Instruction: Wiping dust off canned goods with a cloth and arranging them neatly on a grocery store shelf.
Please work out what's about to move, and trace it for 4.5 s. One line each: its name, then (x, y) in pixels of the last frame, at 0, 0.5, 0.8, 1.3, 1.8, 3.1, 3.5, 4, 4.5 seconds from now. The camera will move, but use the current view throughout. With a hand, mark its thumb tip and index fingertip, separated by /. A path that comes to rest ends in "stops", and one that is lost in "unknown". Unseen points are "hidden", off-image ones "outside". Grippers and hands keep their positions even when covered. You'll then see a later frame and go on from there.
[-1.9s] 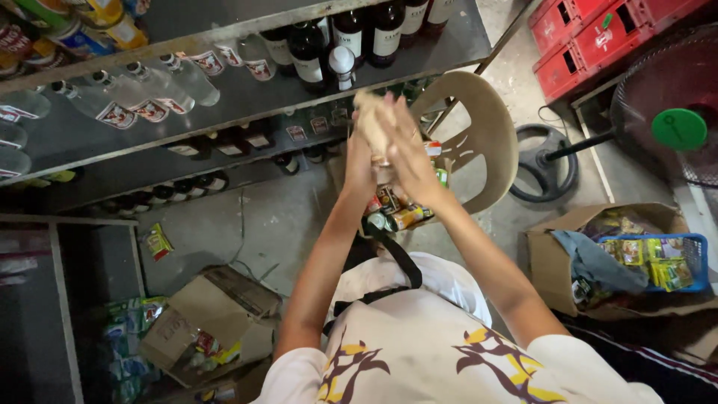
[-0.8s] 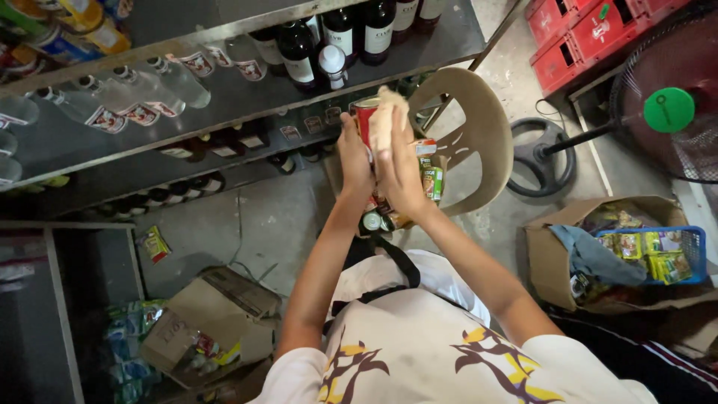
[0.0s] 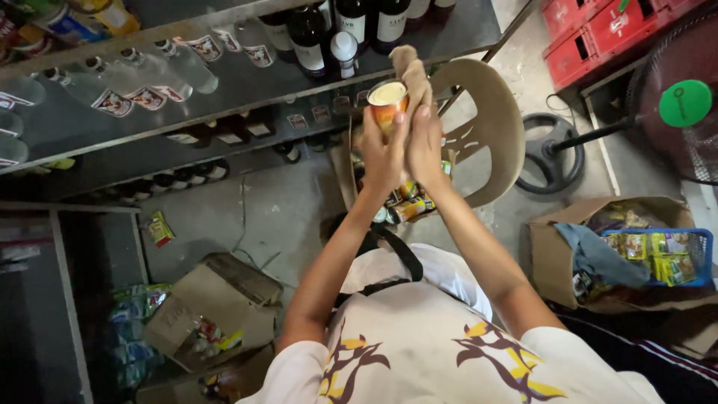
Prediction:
beige cloth: (413, 81) (411, 132) (412, 149) (404, 171) (398, 143) (440, 191) stops
orange-red labeled can: (388, 109) (396, 138) (396, 150) (397, 164) hidden outside outside outside outside
left hand: (397, 112)/(390, 105) (423, 140)/(413, 121) (413, 141)/(408, 128) (389, 135)/(402, 154) (381, 128)/(400, 136) outside outside outside outside
right hand: (428, 103)/(416, 77) (432, 107)/(406, 109) (423, 105)/(408, 109) (419, 113)/(411, 122) (403, 144)/(401, 141) (425, 14)/outside outside outside outside

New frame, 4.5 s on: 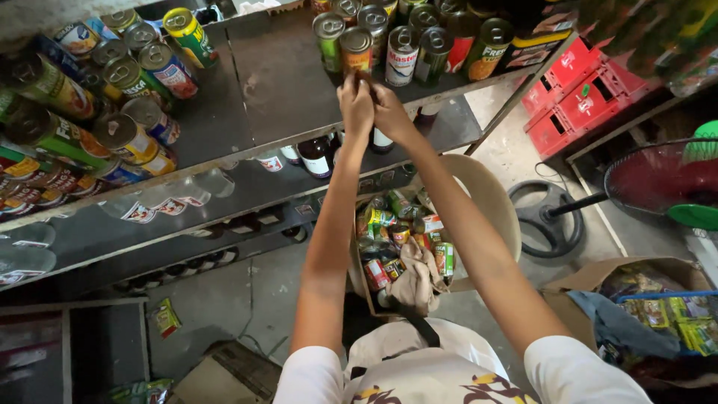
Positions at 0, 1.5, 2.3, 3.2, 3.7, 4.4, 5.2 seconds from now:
beige cloth: (416, 276) (387, 253) (371, 215) (344, 211) (358, 211) (358, 216) (336, 224)
red Family's sardine can: (377, 274) (362, 254) hidden (332, 223) (338, 218) (343, 217) (332, 206)
left hand: (360, 79)/(356, 67) (374, 252)/(353, 254) (373, 227)/(366, 209) (348, 225)/(335, 203) (352, 220)/(342, 199) (350, 220)/(343, 203) (350, 231)/(358, 229)
right hand: (361, 96)/(356, 72) (389, 255)/(388, 244) (377, 219)/(388, 213) (357, 214)/(370, 209) (365, 211)/(384, 206) (368, 218)/(385, 215) (342, 231)/(357, 209)

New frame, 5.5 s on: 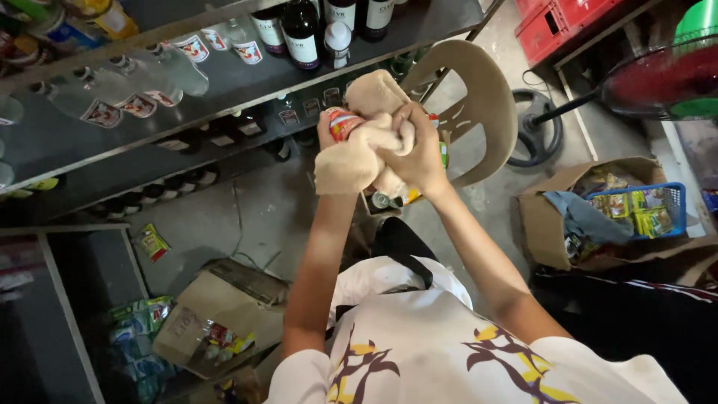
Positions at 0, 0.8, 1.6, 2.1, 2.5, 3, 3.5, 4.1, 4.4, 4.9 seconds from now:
beige cloth: (366, 137) (381, 124) (390, 96) (376, 98) (382, 108) (402, 113) (398, 128) (399, 111) (395, 132) (431, 166)
red Family's sardine can: (343, 125) (353, 134) (371, 145) (361, 143) (358, 132) (377, 135) (377, 143) (377, 142) (373, 134) (397, 86)
left hand: (333, 114)/(356, 112) (359, 151)/(337, 105) (352, 126)/(371, 118) (344, 129)/(351, 116) (342, 122)/(355, 112) (367, 119)/(377, 118) (365, 127)/(376, 126) (356, 124)/(380, 128) (368, 118)/(380, 117) (406, 94)/(392, 74)
right hand: (377, 142)/(399, 129) (391, 171)/(389, 109) (393, 115)/(403, 66) (382, 111)/(379, 70) (383, 127)/(387, 92) (403, 130)/(403, 98) (399, 148)/(403, 118) (406, 122)/(412, 99) (394, 163)/(404, 123) (419, 108)/(416, 88)

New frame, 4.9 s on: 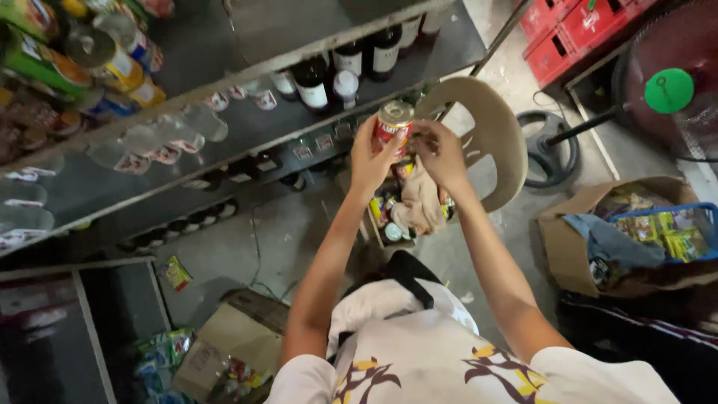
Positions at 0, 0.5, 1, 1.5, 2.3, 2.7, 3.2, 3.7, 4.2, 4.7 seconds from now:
beige cloth: (418, 203) (418, 203) (418, 203) (418, 203) (403, 183) (394, 169) (438, 169) (407, 151) (396, 150) (392, 165)
red Family's sardine can: (393, 127) outside outside outside hidden hidden hidden hidden hidden hidden
green and yellow Mega sardine can: hidden (407, 138) (407, 138) (407, 138) (407, 138) (401, 143) (394, 150) (388, 159) (380, 172) (366, 196)
left hand: (402, 133)/(389, 115) outside (404, 10)/outside (400, 7)/outside (380, 201)/(376, 202) (376, 168)/(372, 151) (406, 184)/(392, 161) (404, 167)/(397, 145) (400, 190)/(383, 156) (386, 196)/(371, 162)
right hand: (417, 144)/(413, 126) (419, 15)/outside (421, 13)/outside (413, 2)/outside (396, 216)/(398, 195) (391, 176)/(405, 163) (452, 169)/(452, 163) (408, 164)/(413, 148) (396, 193)/(389, 171) (388, 185)/(388, 169)

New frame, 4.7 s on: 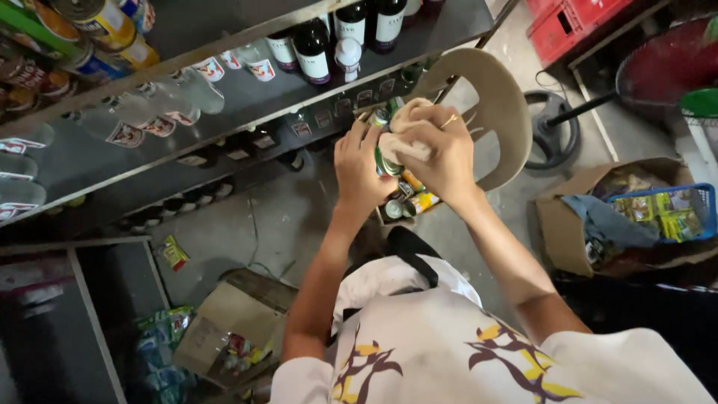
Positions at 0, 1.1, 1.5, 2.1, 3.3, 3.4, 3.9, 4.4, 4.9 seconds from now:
beige cloth: (407, 132) (432, 145) (386, 155) (401, 162) (409, 165) (417, 140) (383, 131) (400, 139) (405, 145)
green and yellow Mega sardine can: (385, 158) (398, 164) (362, 145) (371, 160) (368, 159) (359, 156) (377, 165) (385, 163) (389, 169)
left hand: (395, 170)/(381, 133) (406, 168)/(394, 144) (353, 137)/(368, 127) (354, 139)/(370, 138) (329, 140)/(370, 127) (338, 151)/(364, 129) (346, 141)/(370, 133) (359, 142)/(372, 135) (373, 149)/(390, 145)
right hand: (398, 156)/(400, 139) (425, 156)/(440, 149) (376, 189)/(381, 169) (393, 166)/(406, 159) (398, 153)/(397, 122) (417, 150)/(428, 112) (380, 149)/(373, 116) (406, 139)/(396, 106) (415, 131)/(409, 106)

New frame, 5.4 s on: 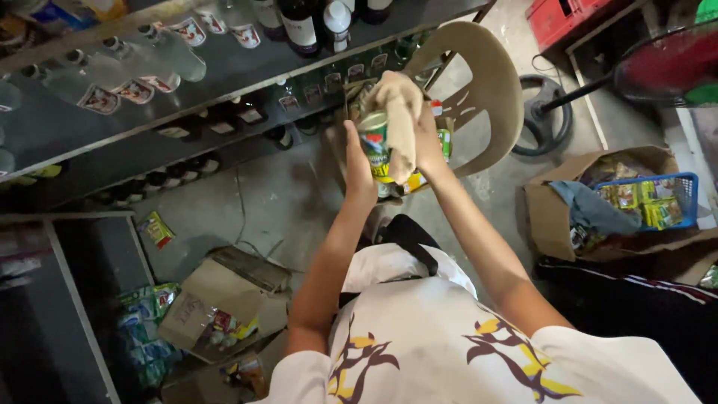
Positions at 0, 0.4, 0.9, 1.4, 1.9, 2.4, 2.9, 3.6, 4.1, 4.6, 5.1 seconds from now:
beige cloth: (398, 118) (406, 120) (396, 126) (412, 131) (393, 103) (429, 105) (406, 97) (393, 99) (391, 111) (394, 106) (396, 167)
green and yellow Mega sardine can: (377, 146) (379, 147) (378, 141) (377, 134) (393, 159) (377, 129) (394, 121) (366, 104) (365, 104) (379, 149) (381, 135)
left hand: (348, 123)/(374, 120) (346, 118)/(370, 112) (357, 113)/(380, 116) (362, 112)/(370, 116) (370, 119)/(387, 104) (356, 108)/(390, 102) (382, 121)/(383, 111) (355, 104)/(378, 104) (354, 102)/(371, 103) (364, 112)/(379, 113) (378, 114)/(376, 112)
right hand: (398, 107)/(391, 98) (382, 135)/(391, 103) (373, 177)/(377, 129) (408, 147)/(412, 118) (375, 111)/(380, 104) (422, 123)/(448, 77) (400, 102)/(417, 73) (374, 139)/(382, 95) (379, 140)/(385, 104) (387, 127)/(398, 95) (398, 115)/(397, 112)

